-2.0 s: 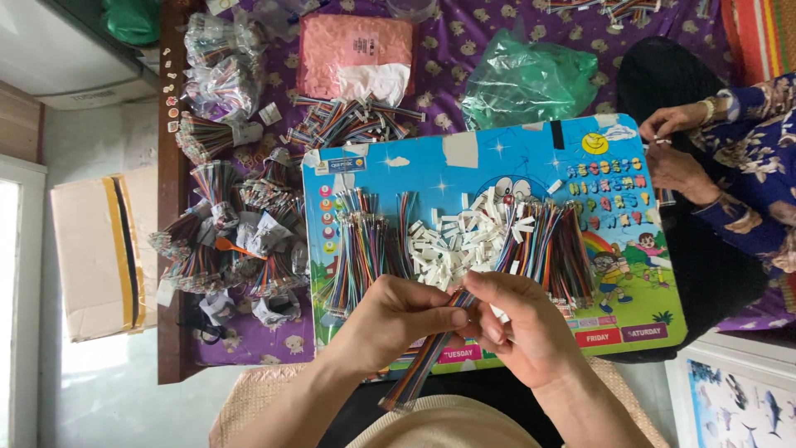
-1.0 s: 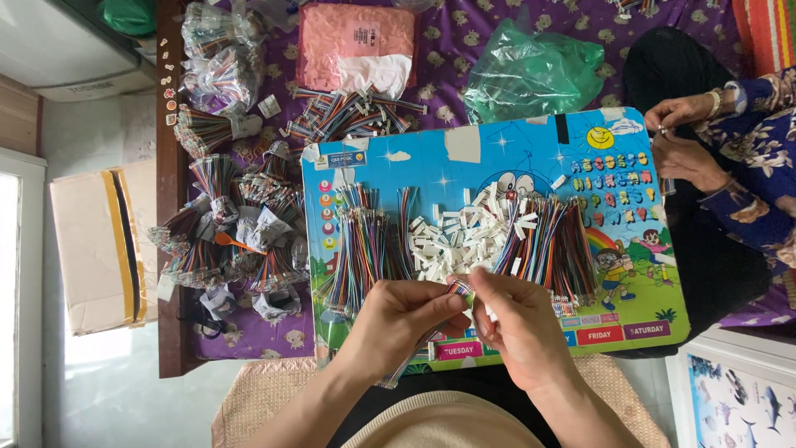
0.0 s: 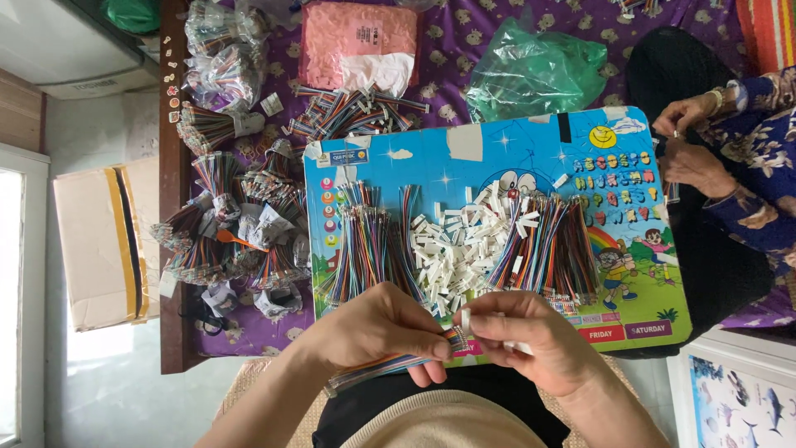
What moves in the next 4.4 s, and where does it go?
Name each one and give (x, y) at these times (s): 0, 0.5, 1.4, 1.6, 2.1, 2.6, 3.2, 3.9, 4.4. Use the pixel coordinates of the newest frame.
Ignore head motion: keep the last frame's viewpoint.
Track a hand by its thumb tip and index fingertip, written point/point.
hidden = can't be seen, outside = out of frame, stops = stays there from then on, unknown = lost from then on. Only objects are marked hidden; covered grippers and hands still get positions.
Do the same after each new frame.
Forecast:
multicolored wire bundle: (392, 363) (388, 354) (389, 348) (388, 344) (389, 348) (390, 345) (386, 342) (397, 323) (394, 332)
small white plastic connector: (465, 320) (464, 328) (462, 322) (460, 323) (461, 322) (462, 324) (458, 318) (454, 311) (445, 320)
left hand: (448, 354)/(449, 365) (447, 349)/(450, 357) (452, 339)/(443, 353) (447, 339)/(444, 350) (452, 341)/(443, 354) (450, 332)/(444, 346) (446, 327)/(443, 348) (439, 313)/(415, 329) (430, 328)/(424, 349)
right hand: (473, 324)/(459, 319) (474, 330)/(459, 320) (468, 322)/(459, 317) (464, 328)/(454, 321) (465, 325)/(457, 321) (465, 327)/(461, 322) (462, 324)/(456, 315) (457, 317)/(453, 307) (446, 322)/(442, 316)

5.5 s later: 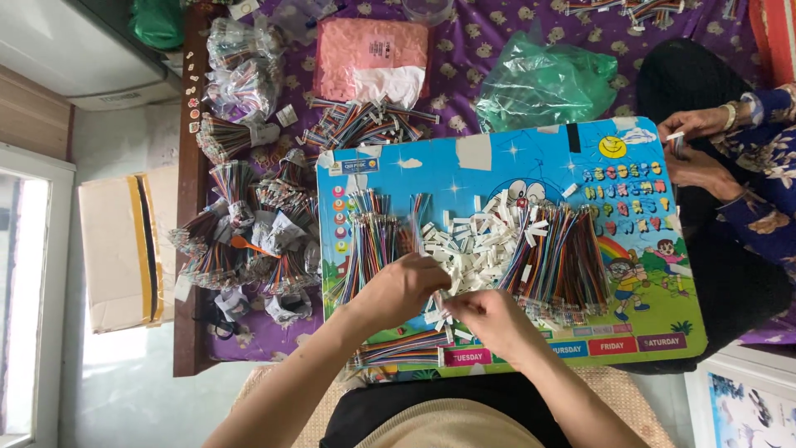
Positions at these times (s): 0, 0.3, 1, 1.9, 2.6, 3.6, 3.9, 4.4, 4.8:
multicolored wire bundle: (425, 259) (480, 240) (460, 243) (462, 244) (479, 304) (471, 319) (467, 316) stops
left hand: (442, 285)/(449, 288) (448, 266)/(456, 262) (473, 286)/(488, 277) (479, 260)/(487, 263) (502, 255)/(508, 254) (504, 276)/(498, 283) stops
right hand: (446, 306)/(443, 318) (498, 298)/(506, 316) (476, 317)/(474, 324) (481, 310)/(484, 322) (520, 257)/(528, 301) (504, 256)/(494, 272) (496, 250)/(497, 270) (485, 254)/(486, 273) (483, 253)/(478, 263)

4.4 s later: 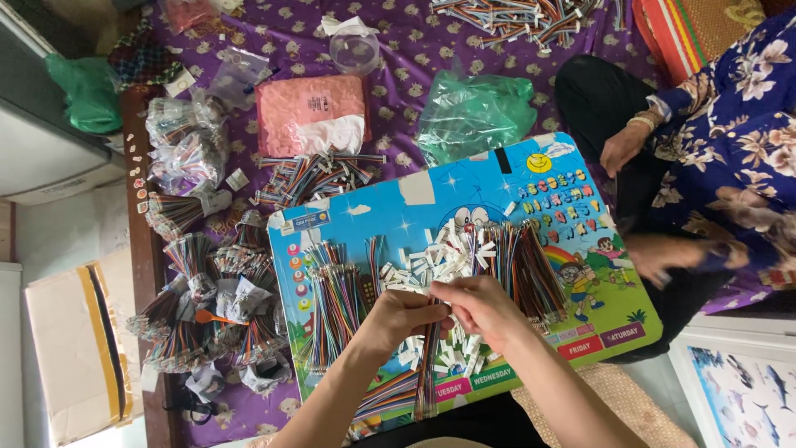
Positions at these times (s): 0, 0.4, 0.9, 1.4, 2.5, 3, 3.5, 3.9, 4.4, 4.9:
multicolored wire bundle: (428, 351) (425, 352) (420, 352) (413, 352) (413, 357) (405, 363) (390, 360) (381, 353) (371, 376) (365, 376)
left hand: (449, 308)/(445, 318) (450, 307)/(447, 317) (440, 304)/(438, 313) (434, 304)/(431, 313) (433, 313)/(419, 331) (435, 319)/(430, 327) (429, 312)/(434, 325) (423, 310)/(428, 318) (411, 347)/(419, 351) (411, 348)/(421, 354)
right hand: (436, 288)/(442, 305) (434, 287)/(433, 297) (430, 283)/(437, 300) (432, 281)/(429, 306) (428, 291)/(454, 315) (418, 296)/(418, 311) (417, 292)/(418, 302) (437, 278)/(417, 296) (432, 333)/(411, 313) (433, 331)/(430, 343)

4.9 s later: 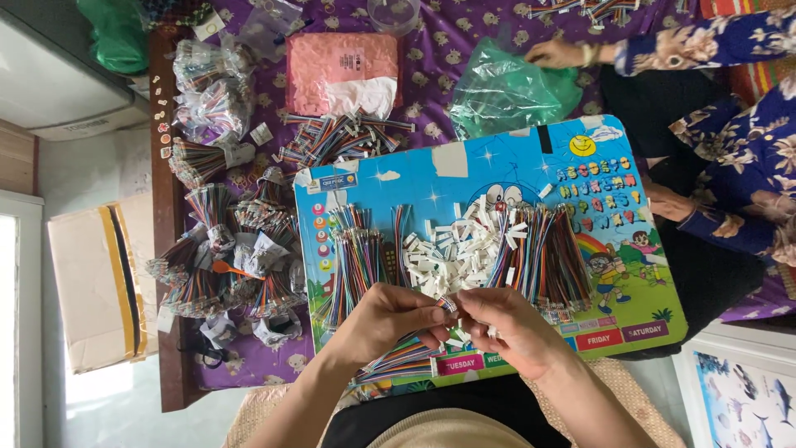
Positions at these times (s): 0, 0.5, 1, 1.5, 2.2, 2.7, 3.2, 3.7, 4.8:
multicolored wire bundle: (393, 339) (385, 342) (383, 333) (378, 322) (381, 316) (382, 317) (389, 319) (389, 320) (393, 347)
small white plastic connector: (458, 304) (453, 317) (452, 315) (451, 314) (448, 314) (443, 313) (443, 311) (440, 309) (439, 340)
left hand: (442, 317)/(450, 324) (442, 334)/(444, 344) (440, 331)/(440, 341) (438, 323)/(439, 333) (439, 325)/(435, 334) (443, 324)/(437, 339) (432, 313)/(418, 340) (425, 311)/(407, 328) (397, 283)/(391, 292)
right hand: (462, 303)/(457, 315) (466, 320)/(452, 309) (464, 319)/(450, 308) (459, 314)/(449, 306) (454, 316)/(446, 306) (442, 320)/(441, 319) (443, 320)/(442, 310) (443, 315)/(440, 306) (447, 311)/(443, 318)

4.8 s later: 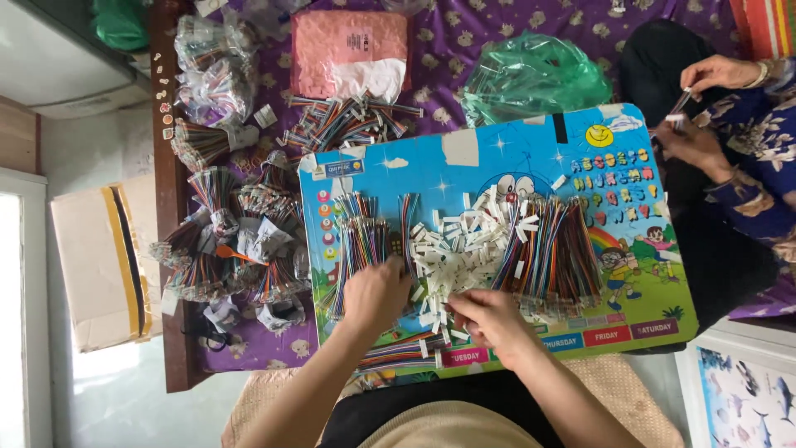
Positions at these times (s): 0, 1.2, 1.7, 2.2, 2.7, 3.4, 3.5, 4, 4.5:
multicolored wire bundle: (407, 236) (428, 258) (450, 328) (451, 328) (443, 327) (443, 341) (436, 334) (436, 334) (420, 327)
left hand: (403, 274)/(396, 283) (409, 215)/(427, 221) (488, 297)/(486, 311) (478, 301)/(481, 309) (477, 299)/(479, 312) (478, 296)/(483, 318) (476, 298)/(481, 315) (467, 297)/(477, 307) (462, 289)/(463, 301)
right hand: (453, 304)/(448, 311) (456, 321)/(476, 336) (475, 266)/(462, 266) (478, 262)/(489, 287) (481, 262)/(478, 289) (465, 269)/(461, 278) (464, 270)/(454, 274) (471, 270)/(470, 298) (497, 275)/(452, 264)

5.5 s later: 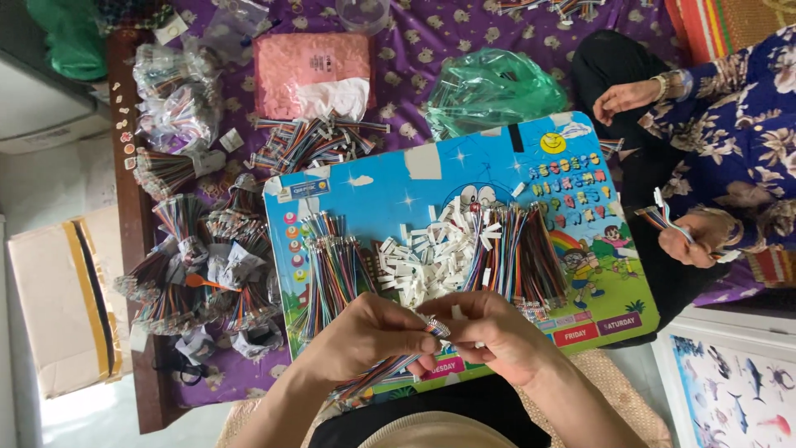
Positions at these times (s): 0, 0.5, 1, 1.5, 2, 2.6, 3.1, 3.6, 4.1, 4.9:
multicolored wire bundle: (386, 363) (371, 366) (365, 360) (360, 358) (361, 355) (362, 353) (362, 356) (360, 358) (362, 352) (365, 346)
small white plastic connector: (442, 327) (441, 324) (440, 327) (437, 331) (434, 330) (431, 332) (432, 335) (427, 336) (422, 339) (419, 329)
left hand: (436, 345)/(438, 358) (430, 352)/(431, 360) (422, 348)/(430, 355) (421, 349)/(421, 359) (418, 351)/(420, 360) (419, 352)/(417, 360) (422, 357)/(421, 364) (424, 354)/(419, 361) (415, 342)/(402, 372) (408, 332)/(389, 352)
right hand: (438, 331)/(418, 312) (455, 333)/(444, 324) (454, 332)/(436, 322) (446, 335)/(435, 328) (440, 332)/(428, 326) (430, 337)/(425, 328) (436, 340)/(431, 332) (424, 344)/(423, 338) (421, 342)/(420, 340) (416, 330)/(417, 331)

